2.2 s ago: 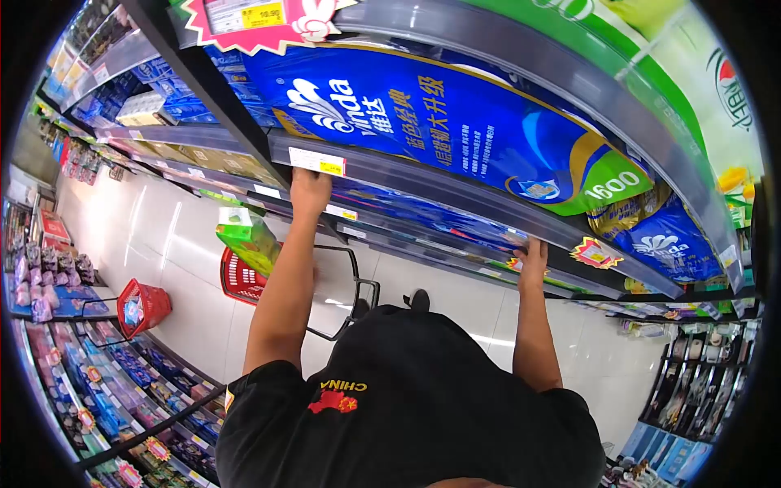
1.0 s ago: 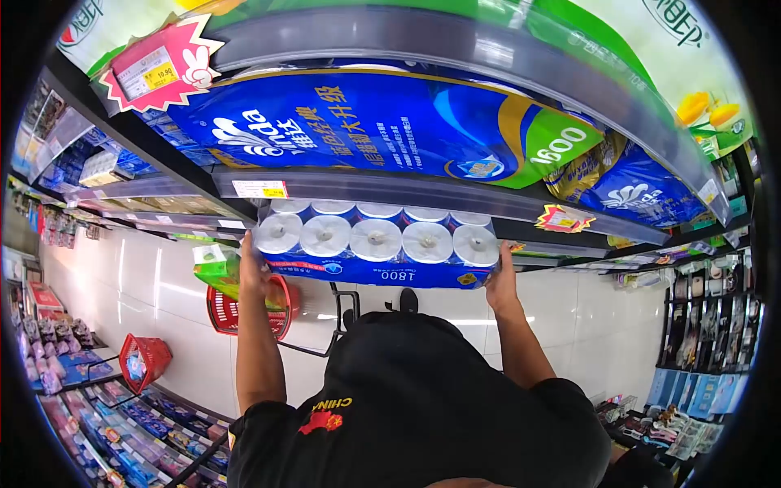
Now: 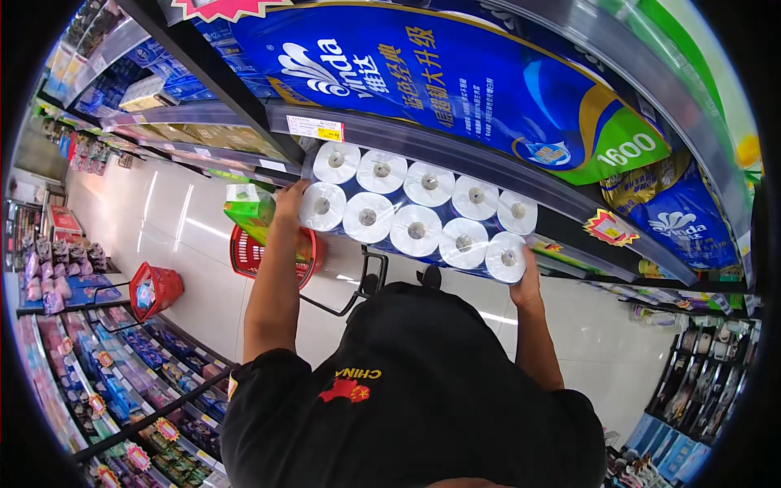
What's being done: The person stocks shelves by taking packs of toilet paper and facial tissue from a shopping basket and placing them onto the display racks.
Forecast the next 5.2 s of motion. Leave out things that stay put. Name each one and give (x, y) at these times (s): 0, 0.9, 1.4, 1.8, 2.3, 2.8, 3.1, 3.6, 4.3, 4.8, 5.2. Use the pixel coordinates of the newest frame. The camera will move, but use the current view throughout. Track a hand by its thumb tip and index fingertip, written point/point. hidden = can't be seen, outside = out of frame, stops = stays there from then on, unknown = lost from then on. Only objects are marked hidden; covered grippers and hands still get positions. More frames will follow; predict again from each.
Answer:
blue pack of toilet paper rolls: (417, 211) (304, 284) (206, 328) (206, 314) (239, 269) (251, 266) (264, 263) stops
left hand: (305, 180)/(307, 184) (146, 347)/(158, 339) (144, 349)/(153, 348) (131, 325)/(136, 326) (203, 270)/(210, 273) (249, 262)/(254, 260) (286, 275)/(273, 266) (308, 330)/(310, 332) (328, 319)/(329, 321) (319, 300)/(320, 300) (300, 309)/(302, 309)
right hand: (526, 246)/(514, 241) (447, 232)/(428, 237) (396, 273)/(395, 272) (432, 276)/(435, 278) (416, 285)/(420, 285) (403, 285)/(408, 285) (387, 278)/(392, 277) (386, 273)/(394, 268) (373, 266)/(382, 254) (354, 267)/(359, 249) (270, 190)/(264, 181)

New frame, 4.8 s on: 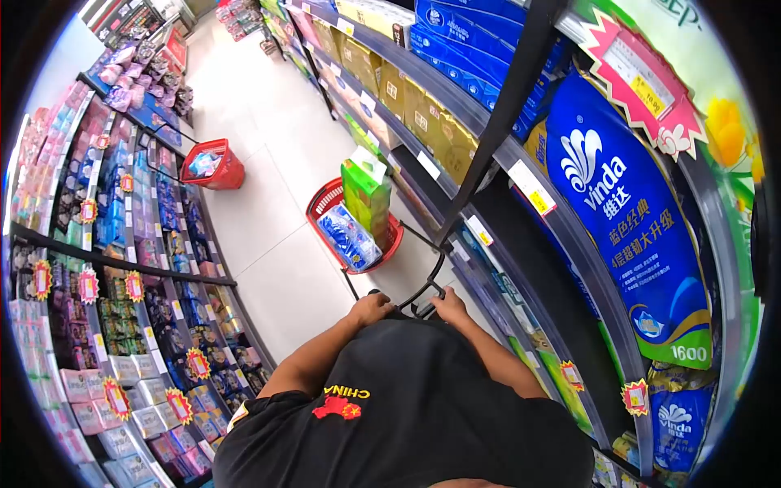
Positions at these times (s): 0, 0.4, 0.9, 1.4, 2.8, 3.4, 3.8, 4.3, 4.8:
shopping trolley with red basket and black handle: (355, 226) (354, 224) (351, 221) (351, 222) (328, 188) (308, 165) (303, 156) stops
left hand: (392, 305)/(388, 304) (363, 297)/(360, 297) (344, 288)/(343, 291) (337, 281)/(337, 284) (323, 255)/(321, 259) (301, 211)/(301, 216) (296, 200)/(298, 205) (305, 196)/(305, 200) (303, 196)/(303, 201)
right hand: (434, 298)/(446, 287) (474, 206)/(475, 196) (477, 110)/(478, 96) (418, 228)/(432, 212) (377, 227)/(381, 236) (349, 192)/(354, 203) (334, 185)/(340, 195) (383, 139)/(391, 139) (416, 86)/(419, 93)

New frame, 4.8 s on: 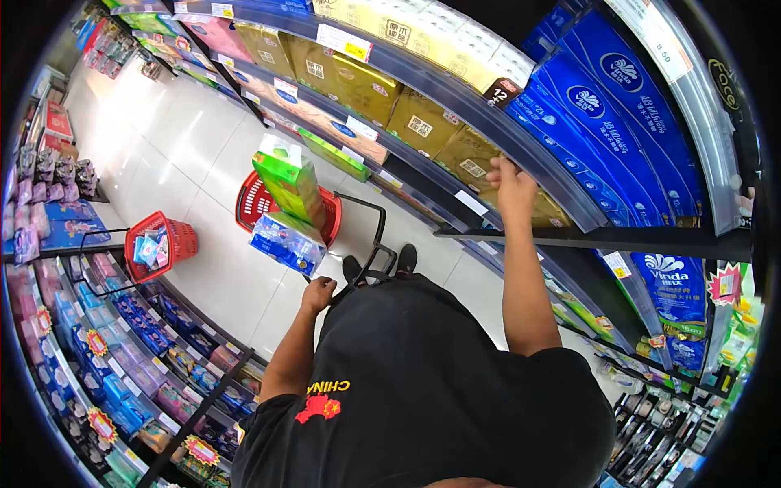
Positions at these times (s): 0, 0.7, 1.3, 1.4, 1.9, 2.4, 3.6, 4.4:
gold tissue pack: (476, 161) (476, 159) (478, 159) (478, 160) (475, 175) (461, 197) (335, 220) (249, 202)
left hand: (334, 282)/(330, 283) (337, 281)/(335, 281) (333, 285)/(331, 286) (333, 284)/(332, 286) (334, 285)/(332, 286) (352, 255)/(360, 259) (328, 270)/(291, 230) (239, 238)/(230, 227)
right hand: (503, 157)/(498, 159) (500, 163)/(501, 160) (514, 172)/(504, 169) (513, 175)/(503, 171) (499, 209)/(489, 204) (487, 226)/(477, 219) (315, 255)/(315, 253) (238, 220)/(239, 216)

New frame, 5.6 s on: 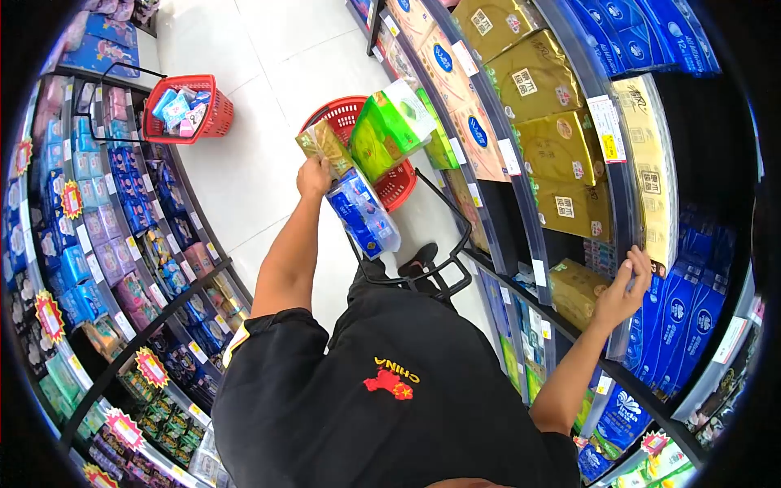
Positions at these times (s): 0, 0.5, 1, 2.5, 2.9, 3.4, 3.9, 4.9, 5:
gold tissue pack: (325, 146) (294, 40) stops
shopping trolley with red basket and black handle: (361, 156) (361, 156) (367, 163) (359, 151) (345, 133) (328, 111) (317, 77) (313, 19) (310, 14)
left hand: (325, 159)/(322, 161) (331, 183)/(330, 187) (365, 273)/(357, 273) (437, 290)/(427, 278) (409, 258)/(404, 246) (370, 231)/(356, 221) (322, 175)/(311, 177) (338, 64)/(325, 71) (335, 51)/(320, 57)
right hand: (630, 263)/(630, 254) (608, 264)/(607, 256) (468, 301)/(470, 289) (455, 279)/(449, 264) (431, 249)/(425, 235) (397, 228)/(404, 209) (417, 191)/(417, 189) (420, 24)/(415, 27) outside

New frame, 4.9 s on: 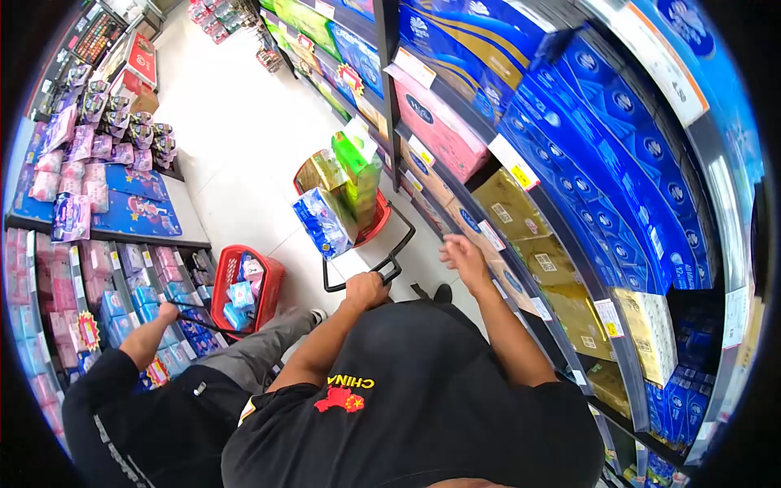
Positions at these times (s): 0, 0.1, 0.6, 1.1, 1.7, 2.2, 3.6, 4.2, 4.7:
pink tissue pack: (439, 129) (439, 129) (439, 129) (434, 124) (442, 128) (430, 137) (335, 164) (345, 184) (339, 182)
shopping trolley with red basket and black handle: (343, 205) (341, 202) (334, 191) (334, 188) (333, 186) stops
left hand: (388, 283)/(377, 287) (382, 273)/(370, 277) (358, 243)/(348, 246) (354, 232)/(345, 233) (351, 223)/(342, 223) (355, 184)/(353, 188) (317, 137)/(321, 150) (337, 177)/(336, 189) (333, 174)/(331, 190)
right hand: (450, 243)/(445, 239) (448, 218)/(442, 212) (467, 159)/(452, 152) (470, 130)/(445, 134) (459, 126)/(436, 129) (425, 144)/(403, 149) (374, 159)/(366, 172) (355, 166)/(352, 175) (344, 172)/(344, 181)

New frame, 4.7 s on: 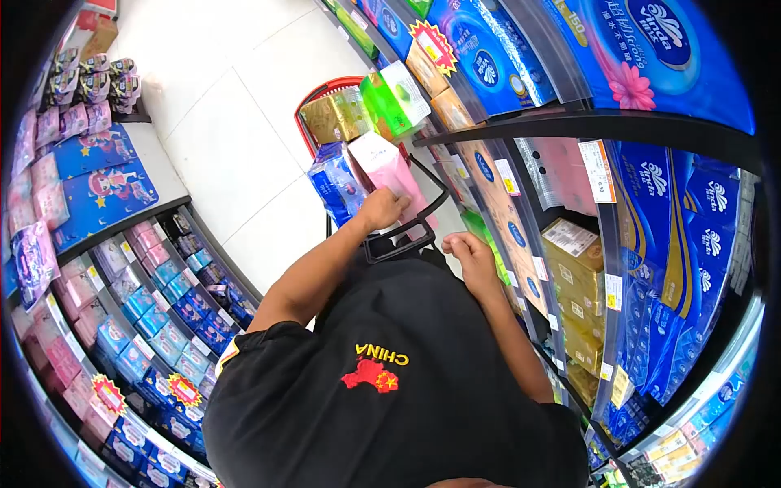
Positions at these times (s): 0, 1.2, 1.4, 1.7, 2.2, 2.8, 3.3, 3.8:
pink tissue pack: (388, 174) (371, 183) (370, 176) (371, 175) (363, 168) (364, 159) (370, 172) (370, 172)
left hand: (409, 198)/(400, 212) (365, 160)/(365, 162) (362, 147)/(355, 146) (375, 148)/(379, 150) (341, 163)/(322, 146) (342, 155)/(321, 137) (348, 199)/(327, 179) (408, 269)/(399, 259)
right hand: (455, 239)/(447, 242) (422, 210)/(429, 192) (399, 218)/(404, 187) (393, 207)/(397, 180) (385, 181)/(376, 161) (384, 192)/(388, 165) (422, 225)/(428, 205) (423, 264)/(433, 238)

